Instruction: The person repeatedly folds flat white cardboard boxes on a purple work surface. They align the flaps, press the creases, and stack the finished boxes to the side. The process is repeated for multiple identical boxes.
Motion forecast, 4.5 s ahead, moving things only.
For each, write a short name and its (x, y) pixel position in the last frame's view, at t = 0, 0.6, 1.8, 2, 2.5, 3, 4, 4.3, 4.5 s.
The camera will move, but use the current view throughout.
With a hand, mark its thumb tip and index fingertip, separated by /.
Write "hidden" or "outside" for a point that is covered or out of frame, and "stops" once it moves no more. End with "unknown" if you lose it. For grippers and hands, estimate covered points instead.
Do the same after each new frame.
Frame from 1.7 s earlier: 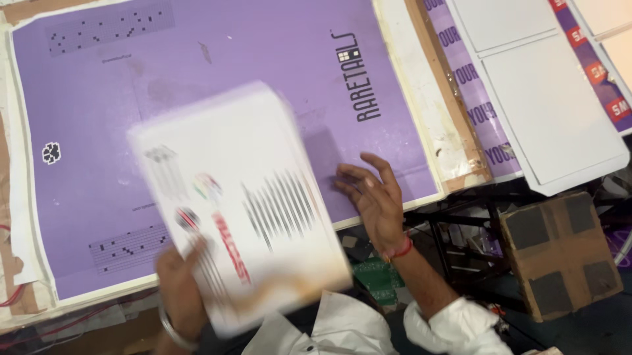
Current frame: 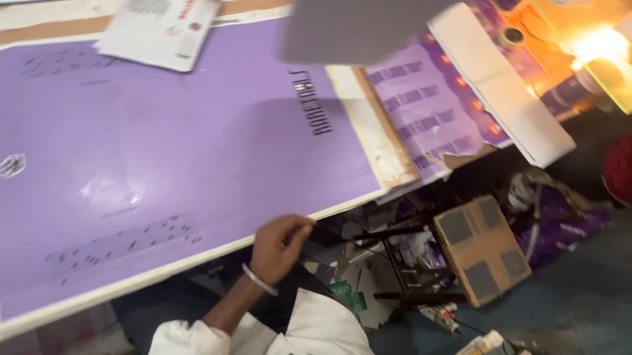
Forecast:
white printed cardboard box: (355, 25) (205, 218) (224, 228) (225, 230) (228, 231) (230, 239) (234, 234) (231, 235) (224, 237)
left hand: (311, 228)/(313, 222) (181, 183)/(141, 132) (199, 244)/(166, 200) (164, 261)/(116, 222) (176, 259)/(148, 248) (266, 215)/(225, 162) (146, 239)/(90, 225) (268, 304)/(263, 299) (215, 298)/(197, 296)
right hand: (586, 56)/(607, 32) (337, 180)/(341, 158) (251, 199)/(238, 174) (261, 209)/(245, 177) (254, 208)/(237, 176) (245, 196)/(240, 143) (299, 197)/(303, 150) (278, 202)/(264, 153) (276, 204)/(260, 165)

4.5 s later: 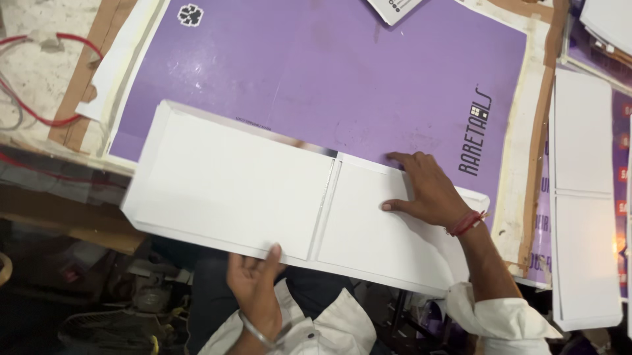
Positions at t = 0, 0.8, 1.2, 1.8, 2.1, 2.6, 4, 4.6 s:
white printed cardboard box: (325, 209) (338, 175) (323, 188) (322, 207) (327, 206) (327, 203) (323, 212) (319, 211)
left hand: (280, 254)/(260, 236) (309, 156)/(309, 119) (283, 165)/(283, 137) (304, 206)/(291, 162) (279, 197)/(264, 139) (204, 166)/(146, 128) (375, 204)/(354, 146) (275, 206)/(240, 152)
right hand: (382, 207)/(390, 160) (292, 261)/(290, 239) (328, 174)/(337, 108) (337, 183)/(342, 156) (341, 174)/(344, 154) (344, 168)/(345, 150) (415, 219)/(437, 169) (415, 219)/(436, 169)

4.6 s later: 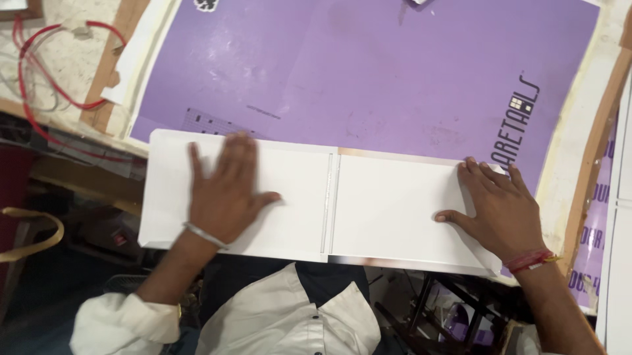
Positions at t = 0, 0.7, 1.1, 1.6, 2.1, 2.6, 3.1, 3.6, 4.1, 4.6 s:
white printed cardboard box: (330, 204) (379, 152) (357, 195) (309, 278) (310, 276) (310, 278) (310, 281) (308, 285) (306, 285) (311, 295)
left hand: (284, 196)/(253, 139) (385, 242)/(384, 246) (353, 265)/(358, 256) (256, 227)/(265, 208) (295, 127)/(293, 110) (296, 128)/(292, 111) (297, 130)/(289, 112) (296, 133)/(288, 115) (298, 142)/(302, 111) (306, 198)/(288, 148)
right hand: (436, 221)/(466, 167) (469, 208)/(492, 205) (499, 205)/(488, 202) (335, 205)/(331, 190) (339, 205)/(325, 186) (339, 203)/(327, 185) (376, 165)/(389, 148) (380, 160)/(398, 144) (373, 164)/(389, 126) (371, 187)/(379, 158)

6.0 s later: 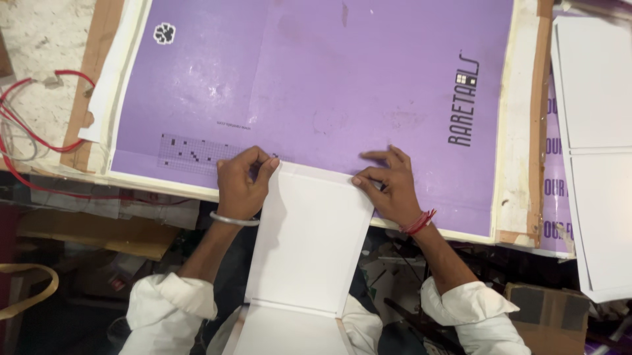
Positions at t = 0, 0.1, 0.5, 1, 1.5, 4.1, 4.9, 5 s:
white printed cardboard box: (296, 301) (296, 299) (304, 276) (320, 218) (402, 12) hidden hidden hidden
white printed cardboard box: (598, 150) (598, 150) (598, 150) (598, 150) (598, 150) (450, 8) (331, 152) (326, 161)
left hand: (278, 158)/(272, 168) (272, 166)/(271, 171) (220, 307)/(227, 272) (268, 224)/(273, 224) (418, 221)/(428, 206) (376, 284)/(379, 279) (316, 127)/(321, 77) (310, 129)/(311, 94)
right hand: (354, 181)/(355, 179) (355, 183)/(355, 181) (359, 184)/(357, 185) (452, 196)/(436, 174) (509, 287)/(505, 282) outside (489, 237)/(498, 222) (483, 239)/(513, 221)

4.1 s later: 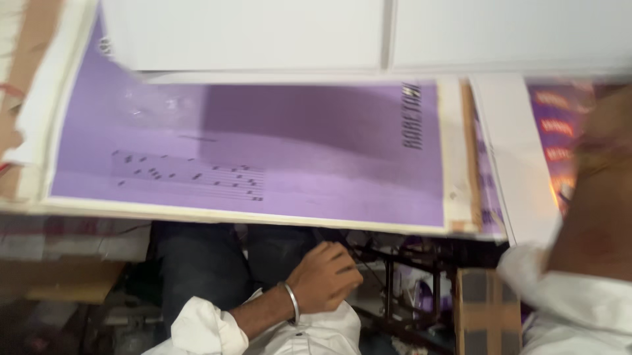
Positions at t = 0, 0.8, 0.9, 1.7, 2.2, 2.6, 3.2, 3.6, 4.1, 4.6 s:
white printed cardboard box: (387, 35) (295, 164) (292, 173) (288, 193) (295, 198) (301, 199) (297, 202) (295, 206) (285, 211) (286, 206)
left hand: (351, 286)/(354, 281) (281, 140)/(282, 94) (275, 143)/(273, 110) (267, 161)/(262, 135) (255, 186)/(249, 125) (193, 167)/(177, 143) (217, 162)/(184, 119) (299, 176)/(289, 137) (323, 199)/(309, 134) (325, 201)/(310, 130)
right hand: (598, 49)/(601, 32) (442, 229)/(447, 215) (438, 230)/(458, 212) (319, 172)/(321, 136) (320, 164)/(320, 142) (324, 160)/(322, 142) (324, 160)/(320, 143) (323, 162)/(323, 146) (319, 167)/(324, 140) (386, 166)/(408, 132)

